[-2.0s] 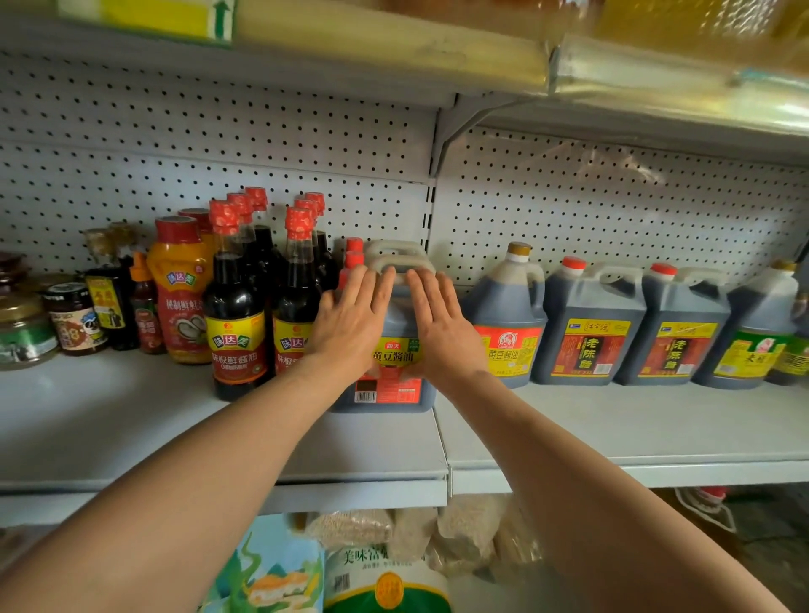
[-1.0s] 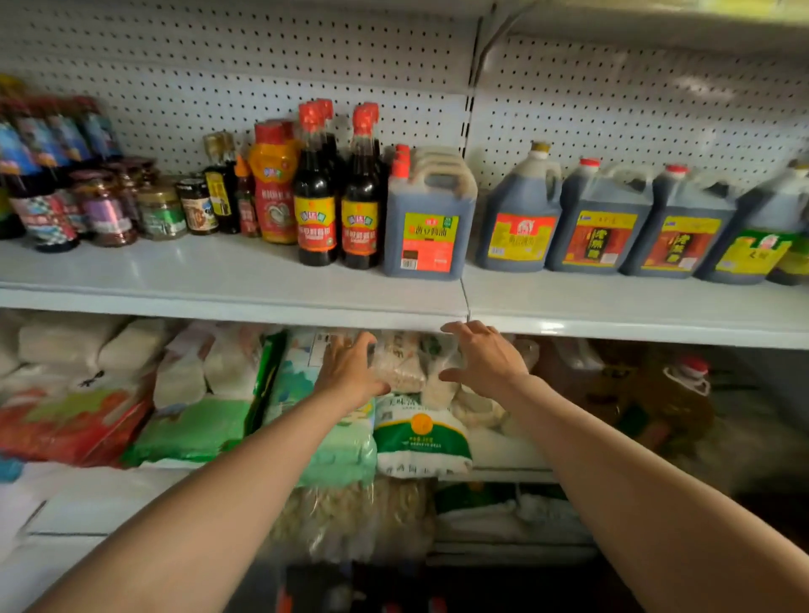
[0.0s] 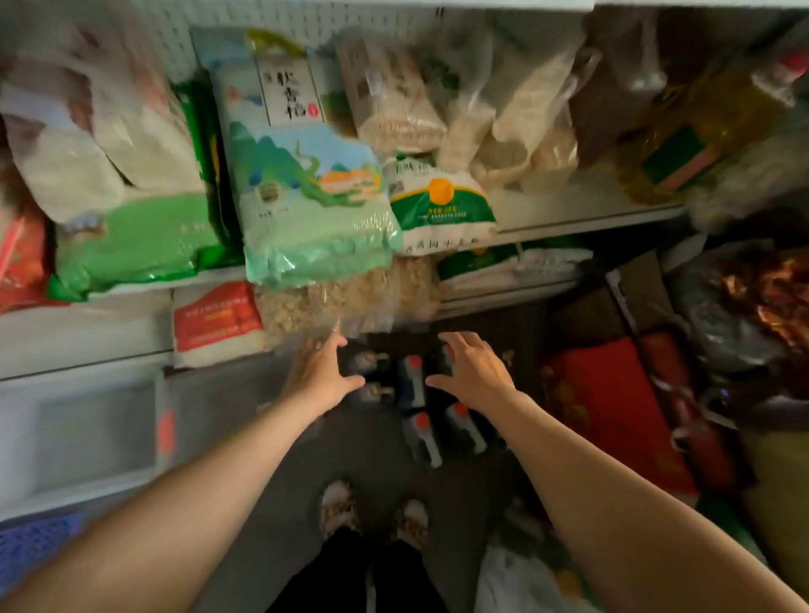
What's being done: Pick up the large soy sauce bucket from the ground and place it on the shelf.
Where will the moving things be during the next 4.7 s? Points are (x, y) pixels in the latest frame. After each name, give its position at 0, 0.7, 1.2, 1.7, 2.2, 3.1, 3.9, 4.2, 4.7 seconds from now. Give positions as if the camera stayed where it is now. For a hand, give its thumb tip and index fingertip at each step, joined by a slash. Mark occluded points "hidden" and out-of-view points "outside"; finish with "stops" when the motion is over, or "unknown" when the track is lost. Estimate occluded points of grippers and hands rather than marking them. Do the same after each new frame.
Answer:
gold-capped soy sauce jug with yellow and red label: (370, 394) (370, 394) (372, 394) (370, 393) (373, 419) (481, 279) outside outside outside
left hand: (365, 378)/(345, 346) (366, 421)/(348, 410) (375, 401)/(360, 380) (374, 401)/(358, 381) (370, 397)/(360, 405) (515, 225)/(467, 195) outside outside outside
right hand: (428, 375)/(442, 331) (394, 421)/(407, 406) (383, 395)/(390, 382) (382, 394)/(386, 387) (381, 393)/(382, 400) (549, 174)/(518, 225) outside outside outside

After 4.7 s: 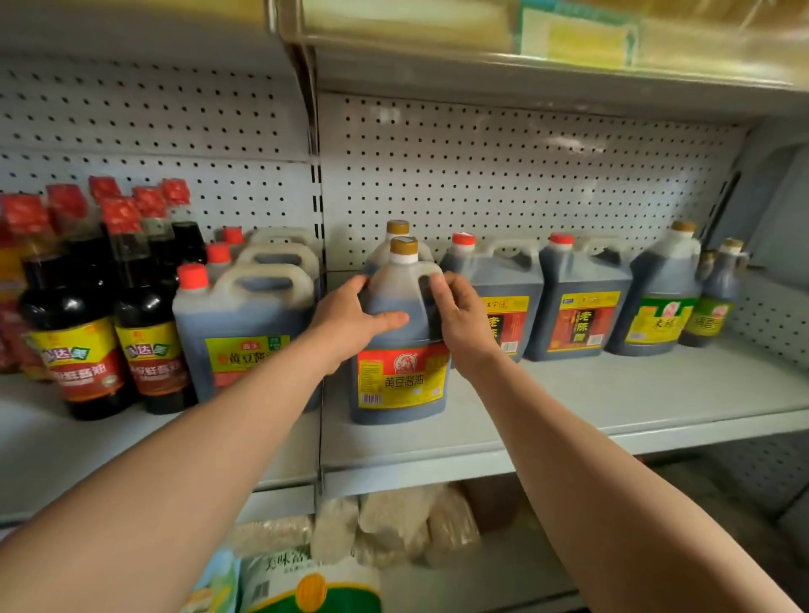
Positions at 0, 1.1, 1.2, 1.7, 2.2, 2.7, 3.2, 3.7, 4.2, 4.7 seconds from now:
gold-capped soy sauce jug with yellow and red label: (401, 339) (398, 337) (397, 337) (383, 334) (387, 341) stops
left hand: (407, 316)/(376, 278) (408, 315)/(382, 280) (403, 313)/(378, 279) (391, 312)/(364, 279) (375, 340)/(327, 304) (298, 544)/(267, 476) outside outside outside outside
right hand: (430, 275)/(427, 300) (430, 274)/(414, 294) (430, 273)/(413, 295) (415, 273)/(402, 299) (426, 334)/(450, 313) (392, 542)/(405, 468) outside outside outside outside

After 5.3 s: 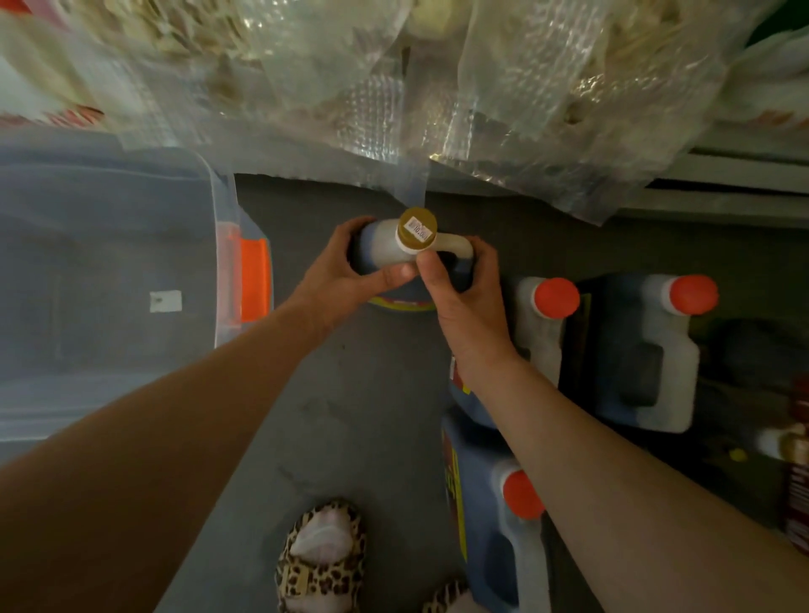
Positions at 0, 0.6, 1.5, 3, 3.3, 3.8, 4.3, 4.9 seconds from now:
gold-capped soy sauce jug with yellow and red label: (407, 262) (393, 347) hidden hidden hidden hidden hidden hidden
left hand: (413, 273)/(381, 224) (404, 283)/(367, 305) unknown
right hand: (413, 257)/(448, 239) (391, 247)/(429, 281) unknown

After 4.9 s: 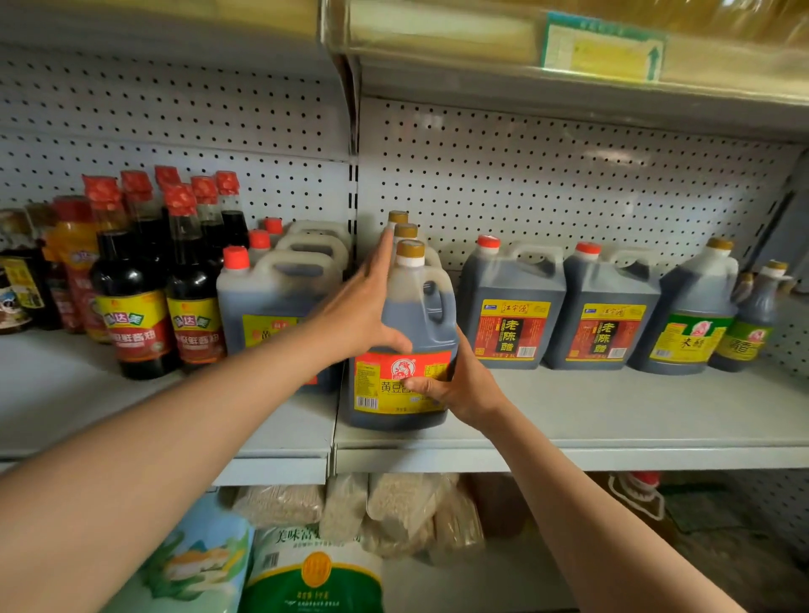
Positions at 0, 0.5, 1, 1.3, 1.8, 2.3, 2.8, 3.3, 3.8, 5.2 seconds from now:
gold-capped soy sauce jug with yellow and red label: (402, 343) (400, 342) (399, 336) (396, 325) (395, 316) (396, 317) (396, 317) (396, 317) (396, 317) hidden
left hand: (412, 348)/(394, 223) (396, 378)/(377, 256) (396, 371)/(378, 256) (389, 354)/(372, 249) (382, 340)/(371, 248) (379, 336)/(365, 259) (391, 508)/(369, 453) outside/(341, 591) outside outside
right hand: (398, 384)/(432, 325) (407, 378)/(433, 250) (412, 369)/(428, 249) (405, 356)/(423, 243) (403, 346)/(418, 240) (406, 361)/(424, 261) (428, 485)/(443, 415) outside/(427, 606) outside outside

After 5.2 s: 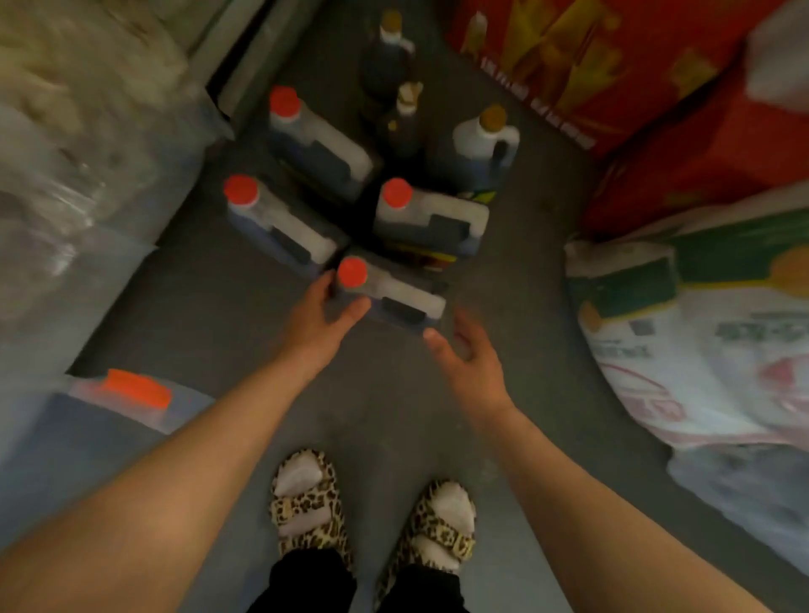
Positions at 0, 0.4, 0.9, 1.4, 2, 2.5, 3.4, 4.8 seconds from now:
red-capped vinegar jug with dark red label: (389, 297) (398, 307) (401, 304) (401, 305) (422, 326) (439, 302) (618, 75) hidden
left hand: (367, 301)/(335, 274) (381, 317)/(348, 258) (378, 336)/(356, 267) (376, 334)/(364, 268) (391, 288)/(387, 305) (410, 306)/(404, 280) outside unknown
right hand: (428, 329)/(457, 306) (437, 305)/(455, 275) (418, 338)/(446, 279) (424, 330)/(436, 291) (464, 321)/(455, 311) (495, 287)/(476, 282) (800, 48)/(642, 132) unknown

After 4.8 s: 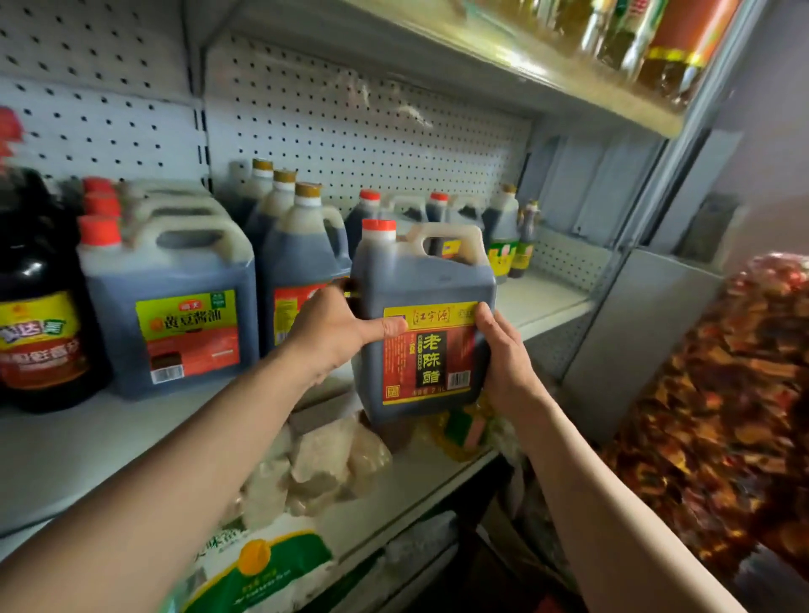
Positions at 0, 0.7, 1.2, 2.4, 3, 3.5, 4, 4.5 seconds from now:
red-capped vinegar jug with dark red label: (423, 322) (417, 282) (407, 276) (404, 296) (404, 296) hidden hidden hidden
left hand: (408, 326)/(382, 301) (412, 293)/(372, 260) (412, 283)/(363, 255) (429, 457)/(407, 421) outside outside outside outside
right hand: (475, 310)/(454, 306) (455, 278)/(443, 265) (445, 269)/(434, 259) (474, 461)/(498, 448) outside outside outside outside

